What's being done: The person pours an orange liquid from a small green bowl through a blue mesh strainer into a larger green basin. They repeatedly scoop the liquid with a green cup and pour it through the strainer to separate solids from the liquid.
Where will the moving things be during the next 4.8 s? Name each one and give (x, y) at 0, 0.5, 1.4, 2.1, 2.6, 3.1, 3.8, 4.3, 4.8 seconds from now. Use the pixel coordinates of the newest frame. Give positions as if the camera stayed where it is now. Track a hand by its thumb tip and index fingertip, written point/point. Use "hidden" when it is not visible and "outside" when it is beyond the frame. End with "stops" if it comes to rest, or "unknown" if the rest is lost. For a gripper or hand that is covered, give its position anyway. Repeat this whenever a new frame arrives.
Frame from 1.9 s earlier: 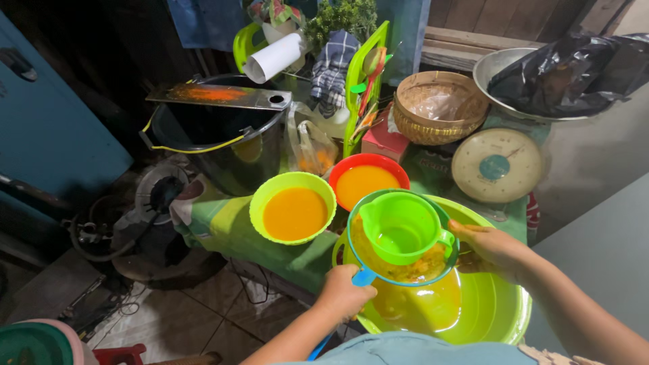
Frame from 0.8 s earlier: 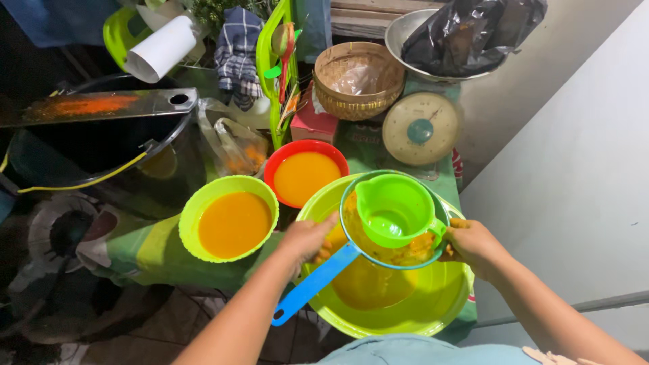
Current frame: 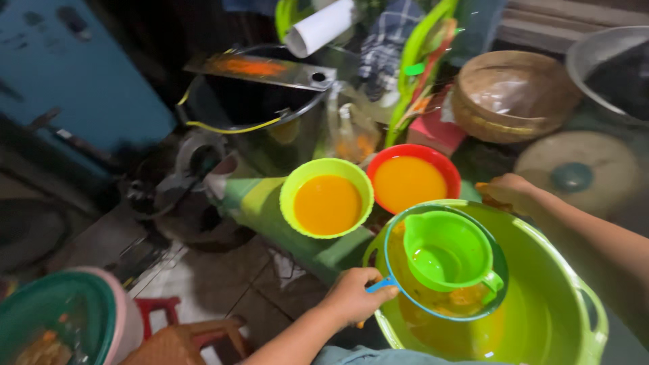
blue-handled mesh strainer: (445, 264) (429, 260) (421, 252) (401, 248) (402, 242) (404, 246) (383, 232) (360, 223) (314, 196)
green measuring cup: (448, 249) (434, 250) (427, 249) (406, 252) (407, 247) (411, 251) (392, 251) (365, 240) (324, 218)
large green basin: (487, 299) (487, 299) (487, 299) (487, 299) (487, 299) (487, 299) (487, 299) (431, 279) (385, 262)
small green bowl: (327, 198) (327, 198) (327, 198) (327, 198) (327, 198) (327, 196) (332, 178) (368, 147) (416, 138)
red bowl: (413, 179) (407, 179) (416, 178) (444, 185) (463, 190) (434, 188) stops
left hand: (395, 292)/(384, 294) (384, 292)/(378, 292) (378, 289)/(373, 293) (359, 290)/(355, 295) (361, 283)/(356, 291) (364, 288)/(359, 292) (350, 280)/(345, 283) (325, 269)/(323, 277) (288, 250)/(287, 257)
right hand: (469, 185)/(485, 203) (448, 191)/(453, 198) (456, 198)/(457, 203) (485, 205)/(481, 213) (518, 218)/(522, 223) (379, 186)/(390, 196) (383, 175)/(388, 180) (420, 149)/(422, 154) (466, 151)/(469, 155)

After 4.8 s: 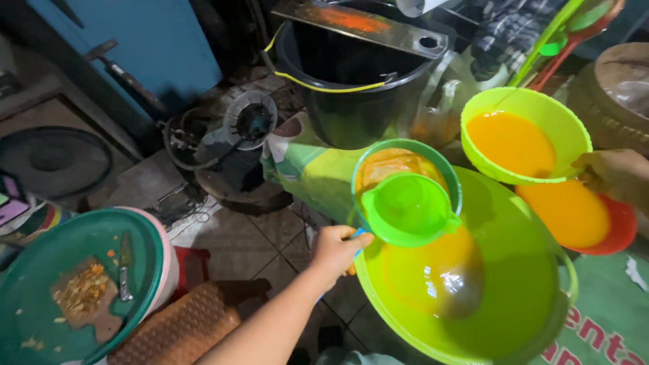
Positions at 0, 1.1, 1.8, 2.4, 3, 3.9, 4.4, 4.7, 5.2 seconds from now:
blue-handled mesh strainer: (406, 185) (383, 157) (377, 159) (400, 161) (448, 184) (471, 166) (487, 161) (497, 150) (518, 134)
green measuring cup: (409, 209) (397, 175) (388, 175) (417, 183) (466, 165) (504, 147) (535, 153) (546, 145) (622, 233)
large green basin: (462, 266) (439, 218) stops
small green bowl: (525, 136) outside (597, 327) (611, 325) stops
left hand: (370, 238)/(364, 244) (366, 207)/(362, 218) (360, 209)/(356, 221) (380, 217)/(367, 223) (415, 222)/(400, 231) (442, 206)/(435, 214) (453, 199)/(447, 209) (463, 195)/(459, 205) (474, 183)/(466, 194)
right hand: (568, 159)/(571, 164) outside outside (574, 238)/(577, 230) (501, 177)/(494, 182) (558, 159)/(518, 168) (602, 173)/(561, 175) (620, 174)/(579, 178) outside

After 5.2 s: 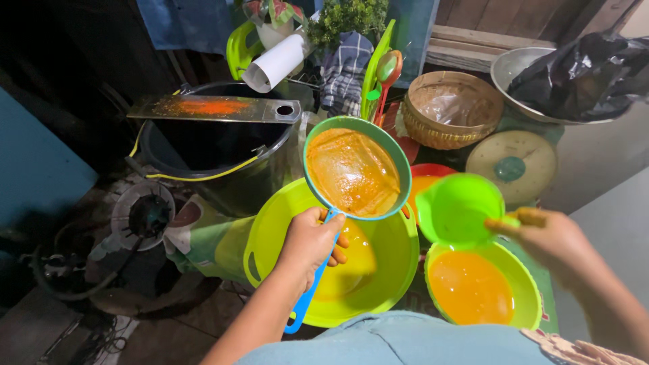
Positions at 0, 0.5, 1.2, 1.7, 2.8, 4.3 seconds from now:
blue-handled mesh strainer: (357, 168) (367, 182) (365, 192) (363, 195) (365, 196) (356, 208)
green measuring cup: (459, 210) (475, 265) (467, 275) (482, 271) (456, 267) (481, 233)
small green bowl: (483, 289) (483, 289) (483, 289) (483, 285) (463, 282) (463, 282)
left hand: (342, 217)/(341, 227) (348, 229)/(347, 239) (347, 236)/(347, 246) (347, 239)/(346, 248) (349, 241)/(347, 250) (344, 256)/(337, 261)
right hand: (492, 225)/(510, 220) (481, 281)/(499, 277) (474, 284)/(499, 279) (433, 301)/(433, 294) (449, 271)/(458, 273) (508, 248)/(511, 252)

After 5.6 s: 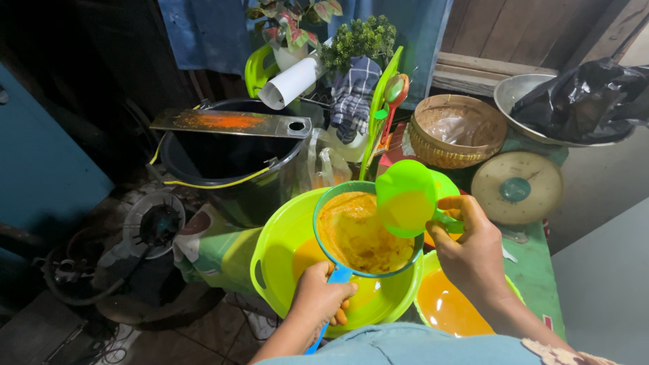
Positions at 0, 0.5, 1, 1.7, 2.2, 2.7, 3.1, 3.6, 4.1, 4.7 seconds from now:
blue-handled mesh strainer: (367, 229) (366, 229) (367, 227) (355, 199) (358, 201) (353, 200) (353, 204) (363, 215) (365, 217) (362, 223)
green measuring cup: (414, 199) (412, 201) (412, 199) (396, 186) (386, 191) (418, 176) (460, 232) (464, 290) (457, 292) (464, 293)
left hand: (353, 286)/(347, 280) (352, 285)/(346, 280) (354, 282)/(347, 274) (334, 249)/(328, 245) (320, 243)/(317, 238) (312, 232)/(307, 224) (306, 227)/(300, 212) (314, 234)/(307, 217) (315, 240)/(309, 220) (313, 244)/(308, 225)
right hand: (431, 224)/(443, 206) (426, 228)/(438, 207) (425, 230)/(436, 210) (419, 229)/(421, 213) (422, 227)/(421, 211) (442, 209)/(455, 198) (489, 243)/(497, 236) (475, 316)/(482, 284) (469, 313)/(481, 288) (493, 298)/(499, 294)

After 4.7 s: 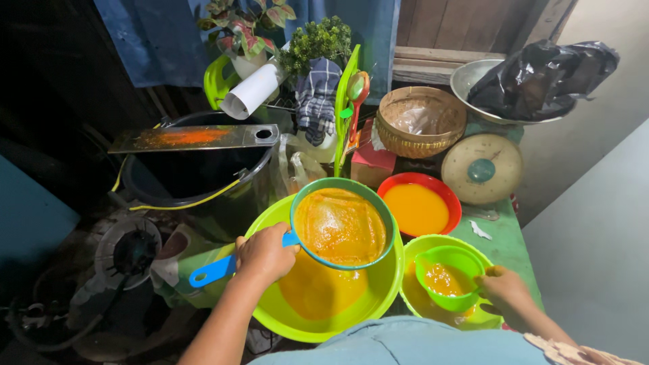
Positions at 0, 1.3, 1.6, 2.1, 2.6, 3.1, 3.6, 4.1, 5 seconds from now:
blue-handled mesh strainer: (342, 223) (352, 230) (351, 230) (350, 230) (349, 230) (347, 232) (348, 237) stops
green measuring cup: (449, 277) (397, 196) (393, 194) (389, 193) (386, 194) (392, 198) (399, 204) (401, 206) (391, 206)
left hand: (296, 251)/(289, 232) (306, 258)/(300, 241) (306, 258)/(300, 246) (304, 260)/(297, 245) (303, 260)/(297, 247) (302, 261)/(295, 247) (303, 265)/(296, 251) (304, 267)/(297, 252) (302, 268)/(296, 256)
right hand: (476, 278)/(482, 273) (424, 185)/(430, 169) (419, 182)/(425, 165) (414, 182)/(419, 164) (410, 184)/(415, 165) (414, 191)/(421, 171) (417, 201)/(428, 183) (415, 207)/(427, 192) (403, 218)/(414, 206)

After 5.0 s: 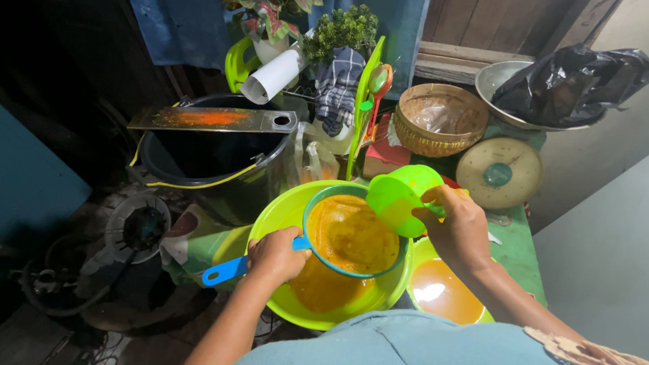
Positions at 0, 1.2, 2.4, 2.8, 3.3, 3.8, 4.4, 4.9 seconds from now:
blue-handled mesh strainer: (355, 231) (357, 224) (357, 218) (360, 217) (361, 217) (361, 219) (364, 222) (364, 225)
green measuring cup: (404, 200) (395, 189) (420, 183) (451, 206) (461, 246) (448, 272) (445, 283) (440, 287)
left hand: (309, 255)/(302, 243) (310, 248)/(304, 235) (311, 243)/(304, 228) (313, 243)/(307, 230) (315, 243)/(308, 230) (314, 246)/(308, 234) (318, 248)/(311, 233) (317, 251)/(312, 236)
right hand: (416, 212)/(427, 201) (410, 218)/(418, 207) (435, 214)/(457, 199) (473, 212)/(487, 217) (472, 248)/(491, 247) (456, 276)/(468, 272) (458, 297)/(469, 290) (468, 287)/(468, 289)

